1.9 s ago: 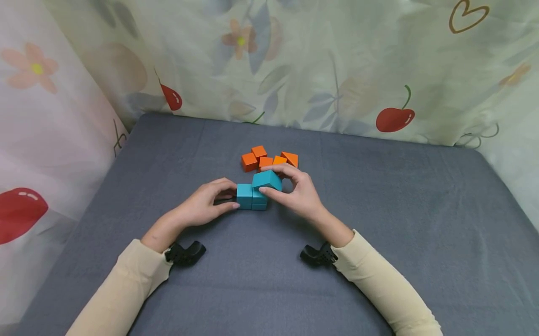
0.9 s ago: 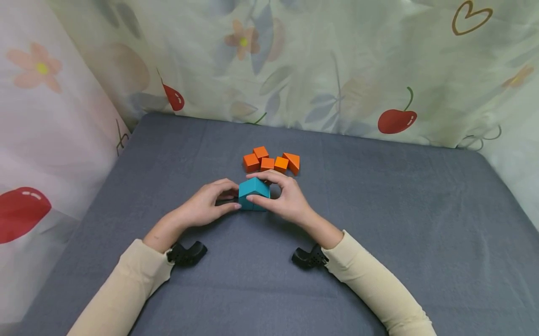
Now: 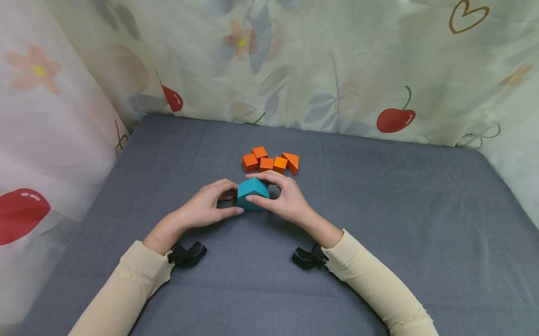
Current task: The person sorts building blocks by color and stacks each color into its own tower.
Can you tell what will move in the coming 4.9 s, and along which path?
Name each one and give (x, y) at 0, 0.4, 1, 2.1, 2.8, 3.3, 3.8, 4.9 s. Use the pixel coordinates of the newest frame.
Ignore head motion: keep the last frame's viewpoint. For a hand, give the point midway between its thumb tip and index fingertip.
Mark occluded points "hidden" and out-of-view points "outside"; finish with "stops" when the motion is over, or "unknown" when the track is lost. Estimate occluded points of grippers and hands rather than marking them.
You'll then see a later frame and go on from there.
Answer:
orange cube: (249, 162) (249, 162) (249, 162) (251, 162) (251, 159) (258, 154) (270, 153) (308, 156)
left hand: (245, 201) (234, 197) (241, 170) (248, 162) (248, 160) (254, 155) (267, 154) (303, 158)
right hand: (250, 187) (260, 175) (265, 162) (253, 159) (254, 158) (260, 153) (272, 152) (308, 157)

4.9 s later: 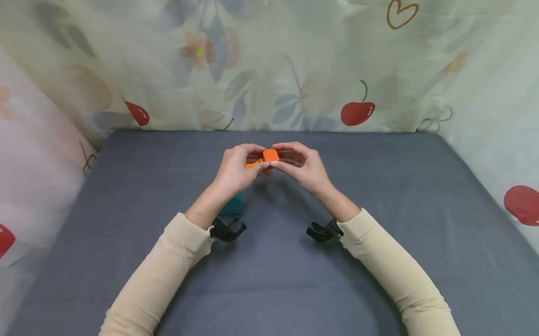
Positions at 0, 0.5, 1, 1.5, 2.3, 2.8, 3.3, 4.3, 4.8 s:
orange cube: (270, 156) (286, 161) (297, 169) (305, 177) (308, 183) stops
left hand: (268, 158) (283, 162) (294, 169) (301, 176) unknown
right hand: (273, 157) (289, 162) (300, 169) (306, 176) (310, 182) stops

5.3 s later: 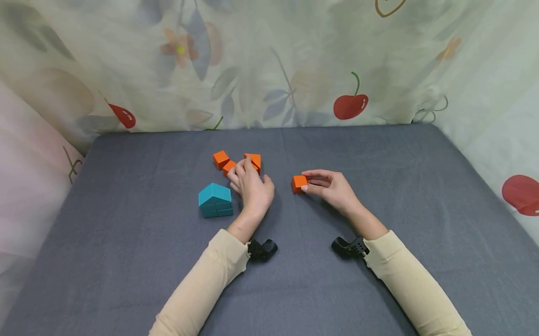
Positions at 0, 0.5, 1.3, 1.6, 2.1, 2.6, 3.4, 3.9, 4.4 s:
light orange cube: hidden (265, 176) (275, 181) (280, 183) (287, 184) stops
left hand: (258, 164) (268, 172) (278, 179) (284, 181) (289, 183) (290, 182) (284, 180) (266, 164) (249, 161)

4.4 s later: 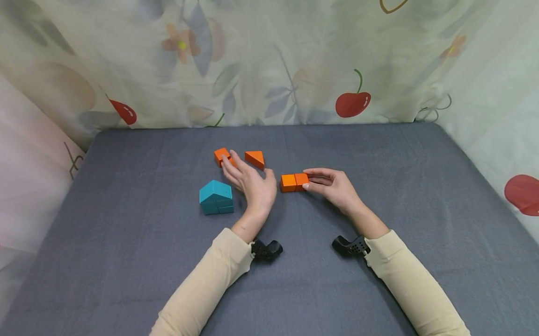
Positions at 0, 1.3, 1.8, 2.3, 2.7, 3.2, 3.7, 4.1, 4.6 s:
orange cube: (232, 163) (244, 166) (247, 168) (250, 165) (263, 159) (282, 162) (297, 168) (300, 172) (303, 174)
left hand: (250, 159) (247, 164) (249, 165) (252, 161) (265, 156) (284, 160) (298, 166) (301, 168) (303, 170)

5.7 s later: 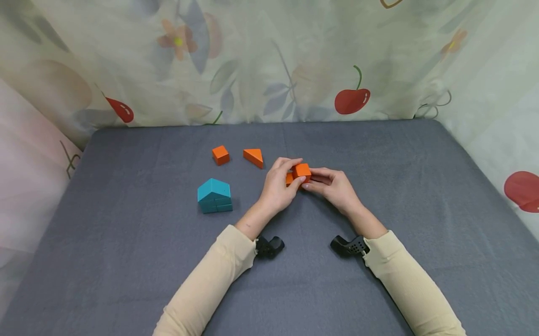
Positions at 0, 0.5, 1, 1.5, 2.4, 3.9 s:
orange cube: (221, 155) (221, 155) (221, 155) (221, 155) (221, 155) (241, 154)
left hand: (302, 168) (303, 164) (278, 153) (249, 149) (231, 152) (242, 152)

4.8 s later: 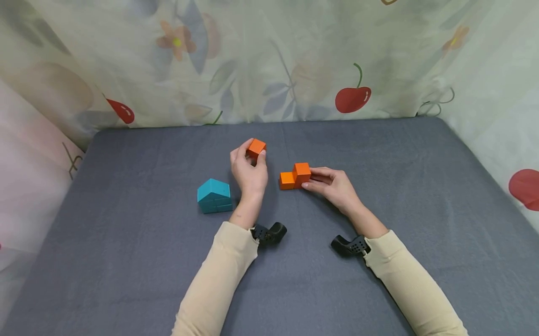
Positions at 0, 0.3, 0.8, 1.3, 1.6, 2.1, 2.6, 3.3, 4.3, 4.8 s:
orange cube: (256, 148) (268, 150) (281, 161) (284, 169) (286, 172) stops
left hand: (260, 146) (270, 148) (282, 159) (287, 168) (288, 170) (291, 171) (291, 170) (268, 149) (259, 152) (259, 157)

